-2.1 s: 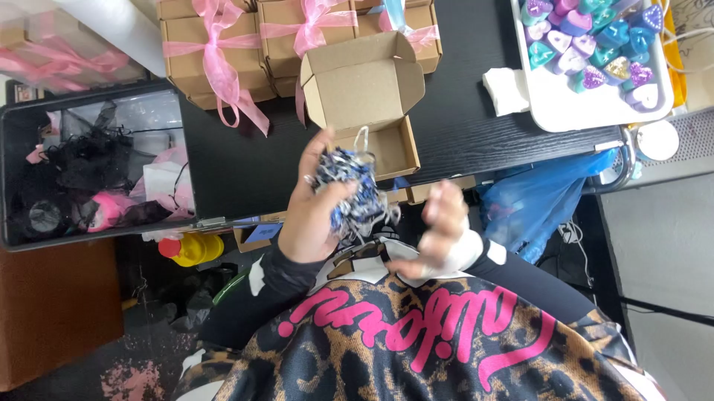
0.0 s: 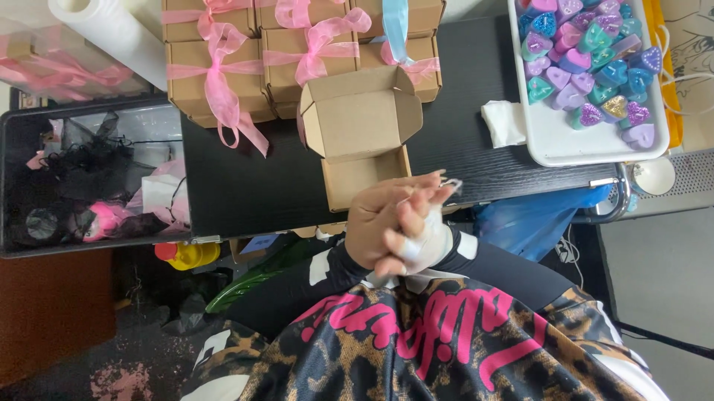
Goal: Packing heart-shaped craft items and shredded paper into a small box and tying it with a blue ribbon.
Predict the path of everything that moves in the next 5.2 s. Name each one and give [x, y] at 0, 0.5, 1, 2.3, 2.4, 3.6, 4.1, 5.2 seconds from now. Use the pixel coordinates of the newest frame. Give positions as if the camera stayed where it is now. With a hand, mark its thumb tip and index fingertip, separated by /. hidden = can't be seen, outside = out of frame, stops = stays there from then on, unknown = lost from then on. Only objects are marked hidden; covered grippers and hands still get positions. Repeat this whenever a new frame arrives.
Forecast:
open small cardboard box: [361, 143] [361, 143] [361, 143] [386, 143] [386, 144] [385, 154] [382, 151] [390, 143]
blue, black and white shredded paper: hidden hidden [410, 208] [390, 184] [390, 184] [393, 193] [386, 194] [388, 183]
left hand: [428, 181]/[444, 169] [371, 165]/[413, 130] [423, 174]/[413, 163] [378, 212]/[378, 195] [382, 214]/[381, 197] [381, 238]/[371, 212] [383, 242]/[371, 208] [375, 236]/[378, 193]
right hand: [383, 250]/[377, 214] [390, 252]/[385, 218] [408, 232]/[417, 174] [411, 226]/[422, 198] [408, 226]/[418, 198] [422, 178]/[432, 159] [398, 247]/[399, 196] [403, 235]/[399, 194]

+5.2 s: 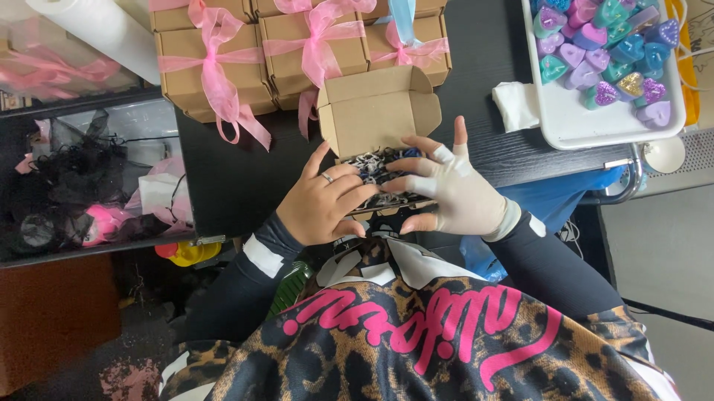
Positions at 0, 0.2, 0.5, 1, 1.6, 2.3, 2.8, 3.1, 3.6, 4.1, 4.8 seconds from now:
open small cardboard box: [380, 140] [379, 142] [377, 145] [380, 150] [382, 149] [386, 148] [387, 147] [389, 148] [391, 150] [397, 154] [398, 152]
blue, black and white shredded paper: [382, 178] [388, 181] [385, 184] [390, 185] [386, 186] [389, 184] [389, 183] [391, 184] [397, 185] [400, 189] [404, 190]
left hand: [370, 234]/[372, 189] [372, 230]/[374, 188] [381, 228]/[376, 206] [381, 223]/[374, 207] [382, 221]/[376, 204] [381, 220]/[377, 205] [379, 219]/[358, 205] [380, 223]/[359, 208] [384, 223]/[382, 201] [382, 225]/[378, 210] [387, 223]/[387, 199]
right hand: [399, 232]/[394, 189] [421, 211]/[426, 185] [410, 218]/[414, 194] [429, 226]/[438, 196] [406, 221]/[416, 200] [410, 222]/[422, 203] [418, 216]/[431, 195] [408, 220]/[423, 200] [405, 218]/[423, 201] [411, 230]/[429, 204] [422, 202]/[422, 164]

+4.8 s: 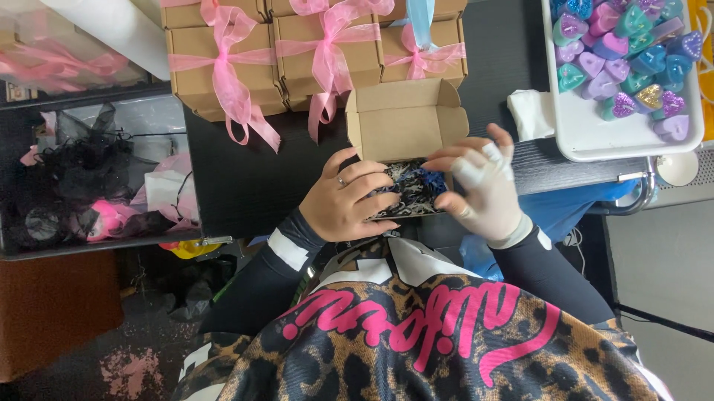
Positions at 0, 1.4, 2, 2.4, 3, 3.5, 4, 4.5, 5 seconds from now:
purple glitter and teal heart: [619, 106] [619, 106] [608, 111] [424, 201] [395, 215] [396, 219] [384, 215] [391, 206] [393, 207]
white wiping tissue: [531, 114] hidden [590, 164] [461, 218] [425, 187] [421, 215] [416, 218] [430, 213] [423, 202]
left hand: [394, 224]/[394, 199] [408, 219]/[402, 175] [401, 211]/[396, 176] [402, 214]/[400, 181] [384, 226]/[386, 194] [404, 246]/[379, 172] [404, 228]/[384, 193] [391, 216]/[382, 190] [400, 228]/[394, 181]
right hand: [430, 203]/[430, 165] [591, 118]/[643, 123] [580, 123]/[624, 124] [416, 218]/[440, 185] [435, 191]/[457, 142] [406, 229]/[404, 207] [407, 235]/[424, 197] [410, 224]/[421, 189] [415, 226]/[429, 224]

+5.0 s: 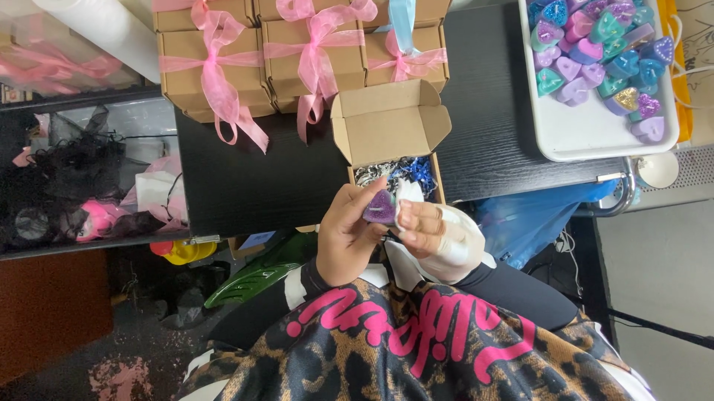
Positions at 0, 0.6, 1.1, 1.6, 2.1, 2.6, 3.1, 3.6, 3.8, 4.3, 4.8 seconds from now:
purple glitter and teal heart: [380, 207] [397, 210] [399, 227] [390, 219] [336, 192] [336, 180] stops
gold glitter and lilac heart: [623, 101] [623, 101] [623, 101] [623, 101] [623, 101] [623, 101] [615, 103] [590, 118] [599, 117] [408, 215] [380, 220]
white wiping tissue: [407, 200] [417, 200] [402, 247] [409, 242] [449, 232] hidden hidden hidden hidden [445, 224] [439, 210]
left hand: [387, 228]/[381, 182] [404, 225]/[386, 194] [404, 253]/[388, 218] [399, 244]/[384, 198] [350, 209]/[329, 175] [339, 197]/[327, 168] [341, 201]/[328, 171] [339, 201]/[328, 170] [340, 199]/[321, 161] [397, 238]/[395, 191] [373, 229]/[387, 204]
right hand: [402, 226]/[414, 223] [435, 200]/[428, 159] [416, 230]/[385, 210] [416, 208]/[378, 184] [443, 231]/[427, 199] [610, 120]/[667, 96] [593, 114]/[624, 102] [574, 134]/[612, 107] [578, 130]/[613, 114] [409, 242]/[419, 194] [433, 215]/[425, 159]

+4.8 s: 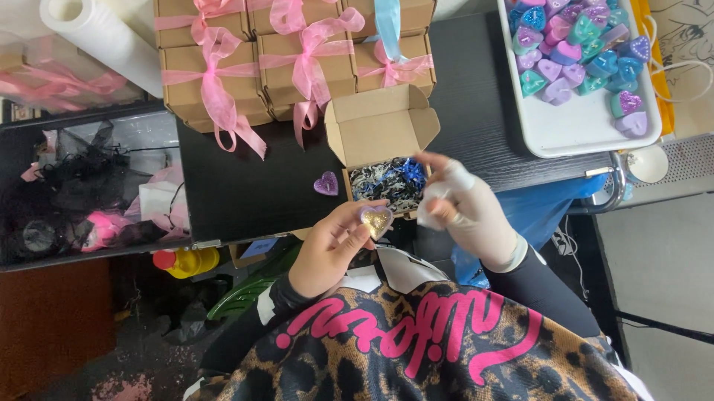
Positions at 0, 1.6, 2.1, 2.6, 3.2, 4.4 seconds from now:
gold glitter and lilac heart: [376, 221] [366, 197] [408, 209] [411, 204] [305, 194] [274, 203]
white wiping tissue: [433, 207] [390, 218] [405, 207] [435, 216] [499, 146] [456, 129]
left hand: [369, 229]/[383, 204] [372, 219]/[360, 180] [405, 223]/[403, 192] [413, 234]/[405, 183] [324, 209]/[298, 190] [302, 230]/[272, 189]
right hand: [427, 212]/[417, 159] [398, 237]/[395, 228] [424, 216]/[388, 177] [427, 213]/[386, 176] [494, 154]/[504, 143] [464, 163]/[458, 145]

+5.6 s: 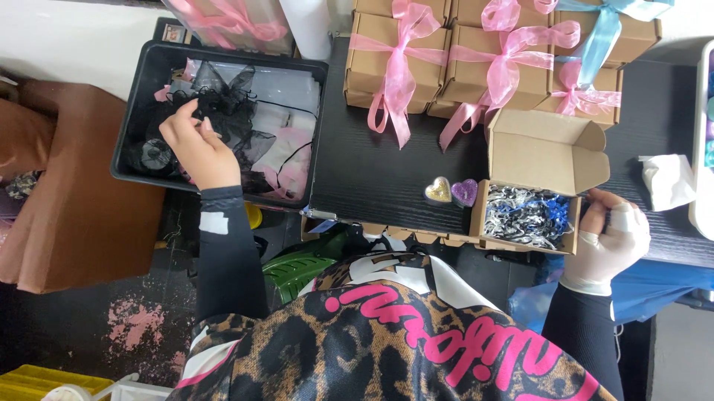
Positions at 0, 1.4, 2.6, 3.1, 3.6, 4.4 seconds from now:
black organza pouch: [212, 111] [261, 149] [368, 221] [444, 215] [460, 220] [489, 220]
black organza pouch: hidden [302, 137] hidden [455, 164] [446, 166] [309, 99]
left hand: [208, 122]/[195, 105] [217, 132]/[252, 143] [353, 160]/[376, 193] [439, 198]/[458, 168] [463, 224]/[439, 159] [383, 160]/[372, 148]
right hand: [600, 214]/[590, 204] [613, 204]/[603, 196] [477, 202]/[504, 154] [499, 223]/[502, 182] [469, 234]/[475, 222] [510, 230]/[509, 214]

